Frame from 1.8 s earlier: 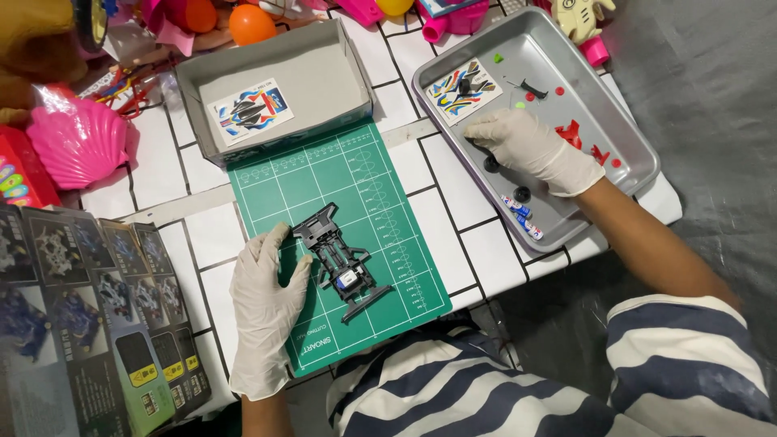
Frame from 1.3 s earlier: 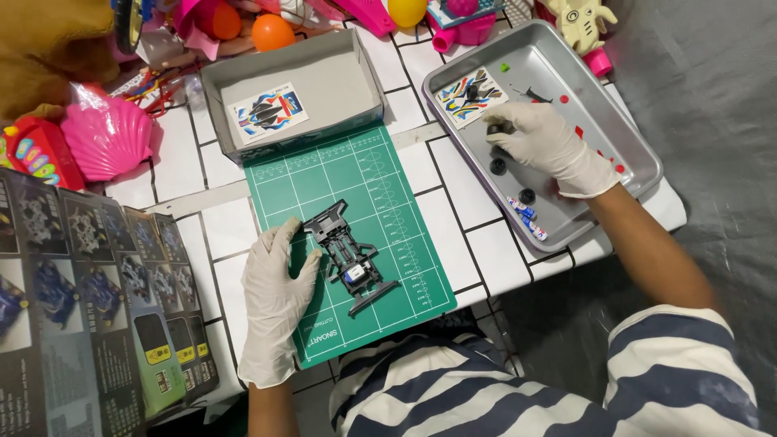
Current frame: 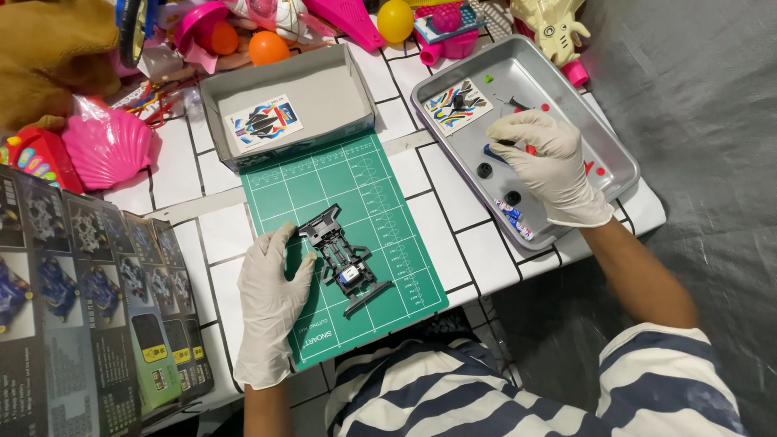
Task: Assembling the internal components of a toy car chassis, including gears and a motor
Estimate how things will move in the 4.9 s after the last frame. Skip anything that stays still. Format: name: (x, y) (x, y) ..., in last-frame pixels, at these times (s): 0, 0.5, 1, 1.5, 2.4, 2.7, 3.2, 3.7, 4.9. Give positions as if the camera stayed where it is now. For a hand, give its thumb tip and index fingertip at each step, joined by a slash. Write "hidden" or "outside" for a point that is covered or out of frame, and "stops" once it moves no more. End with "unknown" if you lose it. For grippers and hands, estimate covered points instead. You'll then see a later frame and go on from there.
black toy wheel: (505, 142) (508, 126) (515, 123) (545, 108) (521, 106) (447, 214) (371, 274) (388, 282) (380, 287)
left hand: (315, 256)/(293, 224) (314, 255)/(291, 224) (315, 255)/(292, 224) (313, 256)/(290, 224) (295, 249)/(268, 222) (348, 272)/(333, 253) (329, 300)/(338, 290) (385, 307)/(384, 310) (371, 303)/(378, 319)
right hand: (483, 141)/(492, 130) (489, 138)/(493, 108) (509, 129)/(503, 109) (538, 111)/(528, 104) (519, 120)/(514, 126) (425, 213)/(421, 218) (374, 270)/(354, 258) (387, 283)/(387, 275) (375, 294)/(380, 283)

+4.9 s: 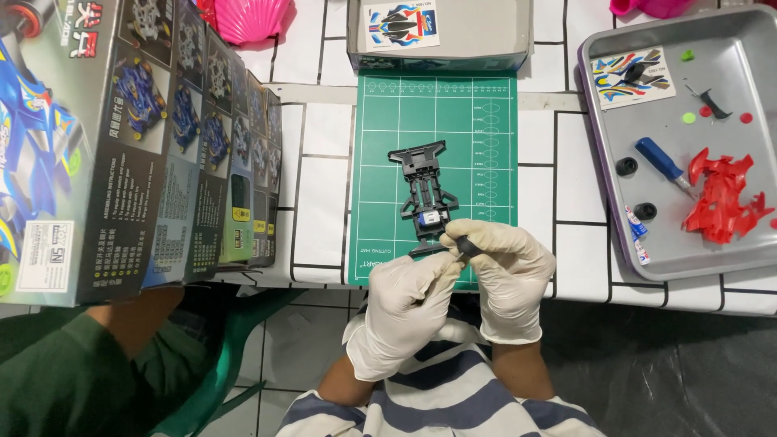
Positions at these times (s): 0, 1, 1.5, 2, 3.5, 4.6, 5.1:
black toy car chassis with motor: (426, 198) (426, 198) (426, 198) (422, 201) (439, 199) (441, 198) (445, 195)
black toy wheel: (467, 246) (478, 238) (473, 229) (530, 213) hidden hidden (470, 234)
thin metal axle: (459, 257) hidden hidden (518, 204) (469, 225) (469, 210) (469, 216)
left hand: (455, 258)/(454, 277) (464, 245)/(453, 268) (466, 239)/(466, 249) (403, 224)/(437, 191) (461, 233)/(446, 177) (453, 227)/(445, 173) (470, 246)/(446, 176)
right hand: (460, 252)/(468, 242) (469, 241)/(477, 230) (465, 240)/(471, 224) (516, 222)/(533, 196) (471, 246)/(464, 247) (475, 238)/(461, 228) (696, 159)/(676, 162)

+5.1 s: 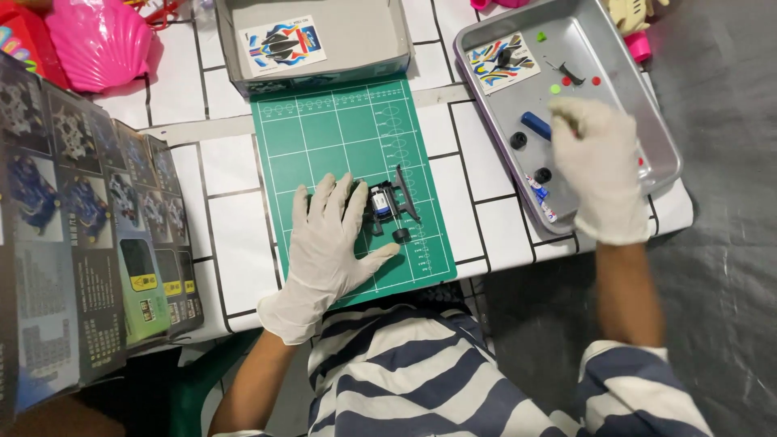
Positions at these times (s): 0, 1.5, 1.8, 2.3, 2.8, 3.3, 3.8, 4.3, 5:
small light green gear: (555, 89) hidden hidden hidden hidden hidden hidden (387, 190) (387, 193)
left hand: (402, 246)/(361, 185) (377, 234)/(354, 182) (376, 234)/(353, 183) (379, 219)/(361, 172) (384, 183)/(382, 180) (383, 184)/(381, 182) (384, 186)/(381, 184) (388, 232)/(382, 185) (377, 247)/(382, 193)
right hand: (565, 123)/(552, 129) (384, 182)/(383, 180) (387, 185)/(386, 183) (411, 218)/(407, 212) (391, 237)/(398, 224) (392, 235)/(397, 224) (395, 234)/(399, 223) (391, 242)/(410, 226) (391, 238)/(403, 230)

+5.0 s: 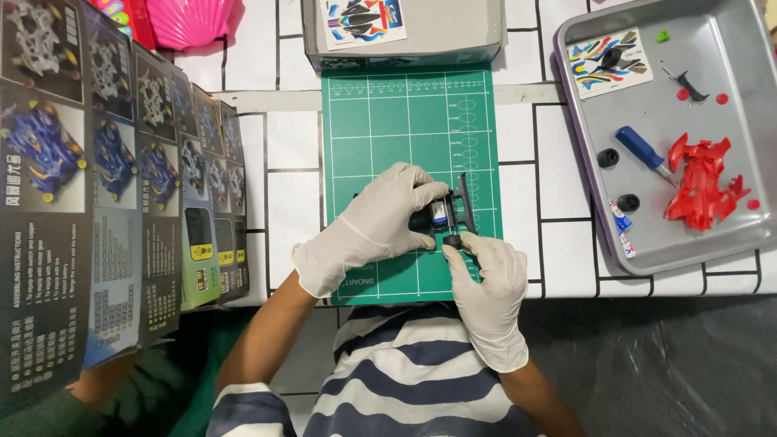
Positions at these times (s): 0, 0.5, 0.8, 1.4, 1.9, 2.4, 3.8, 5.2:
black toy wheel: (607, 158) (607, 158) (607, 158) (610, 160) (513, 186) (463, 192) (459, 194) (456, 190)
small light green gear: (448, 195) (446, 197) (446, 197) (451, 203) (458, 206) (459, 212) (456, 213) (456, 203)
left hand: (426, 250)/(443, 195) (428, 257)/(441, 202) (433, 261)/(442, 178) (448, 258)/(428, 178) (458, 256)/(430, 182) (454, 244)/(432, 188) (450, 236)/(432, 190) (432, 249)/(427, 177)
right hand: (444, 245)/(458, 240) (439, 244)/(464, 241) (447, 244)/(484, 240) (623, 175)/(612, 149) (511, 197)/(509, 175) (468, 194)/(462, 179) (461, 199)/(457, 184) (434, 275)/(449, 171)

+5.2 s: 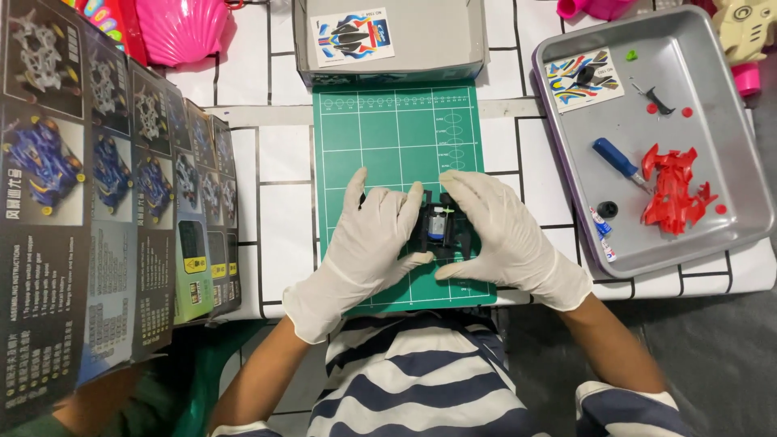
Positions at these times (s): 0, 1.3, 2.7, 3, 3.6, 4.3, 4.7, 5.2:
black toy wheel: (607, 210) (578, 225) hidden hidden hidden hidden hidden hidden
curved black plastic clip: (659, 102) (659, 102) (665, 88) (683, 82) (395, 194) (417, 203) (412, 196) (397, 207)
left hand: (425, 257)/(418, 187) (424, 255)/(414, 183) (393, 253)/(352, 181) (395, 253)/(355, 186) (386, 244)/(350, 184) (382, 243)/(352, 189) stops
right hand: (427, 282)/(440, 181) (547, 203)/(551, 179) (658, 98)/(652, 88) (675, 95)/(676, 93) (394, 181)/(391, 190) (416, 219)/(418, 190) (422, 211)/(422, 200) (409, 235)/(415, 219)

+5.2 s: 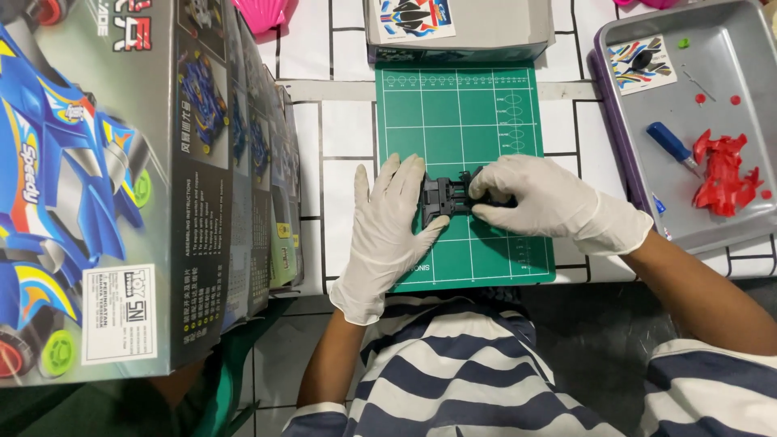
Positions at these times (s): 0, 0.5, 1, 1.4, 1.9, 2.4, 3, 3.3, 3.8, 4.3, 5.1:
black toy wheel: hidden hidden hidden hidden hidden hidden hidden hidden hidden (414, 229) (507, 222)
curved black plastic clip: (467, 185) (458, 196) (459, 198) (465, 198) (467, 201) (459, 201) stops
thin metal axle: (698, 84) (698, 84) (698, 84) (698, 84) (698, 84) (698, 84) (698, 84) (698, 84) (687, 87) (627, 129) (491, 222)
left hand: (448, 219)/(422, 163) (450, 219)/(423, 164) (451, 223)/(426, 164) (455, 225)/(429, 166) (455, 225)/(428, 167) (452, 224)/(424, 166) (471, 239)/(424, 147) (469, 238)/(414, 147) (466, 224)/(409, 145) (437, 188)/(420, 178) (484, 226)/(498, 227)
right hand: (477, 213)/(482, 198) (469, 212)/(458, 177) (465, 218)/(462, 183) (474, 219)/(471, 174) (529, 182)/(523, 165) (478, 222)/(469, 204) (624, 162)/(609, 139) (738, 90)/(705, 87) (713, 98)/(698, 108) (671, 160)/(661, 156) (498, 228)/(516, 180)

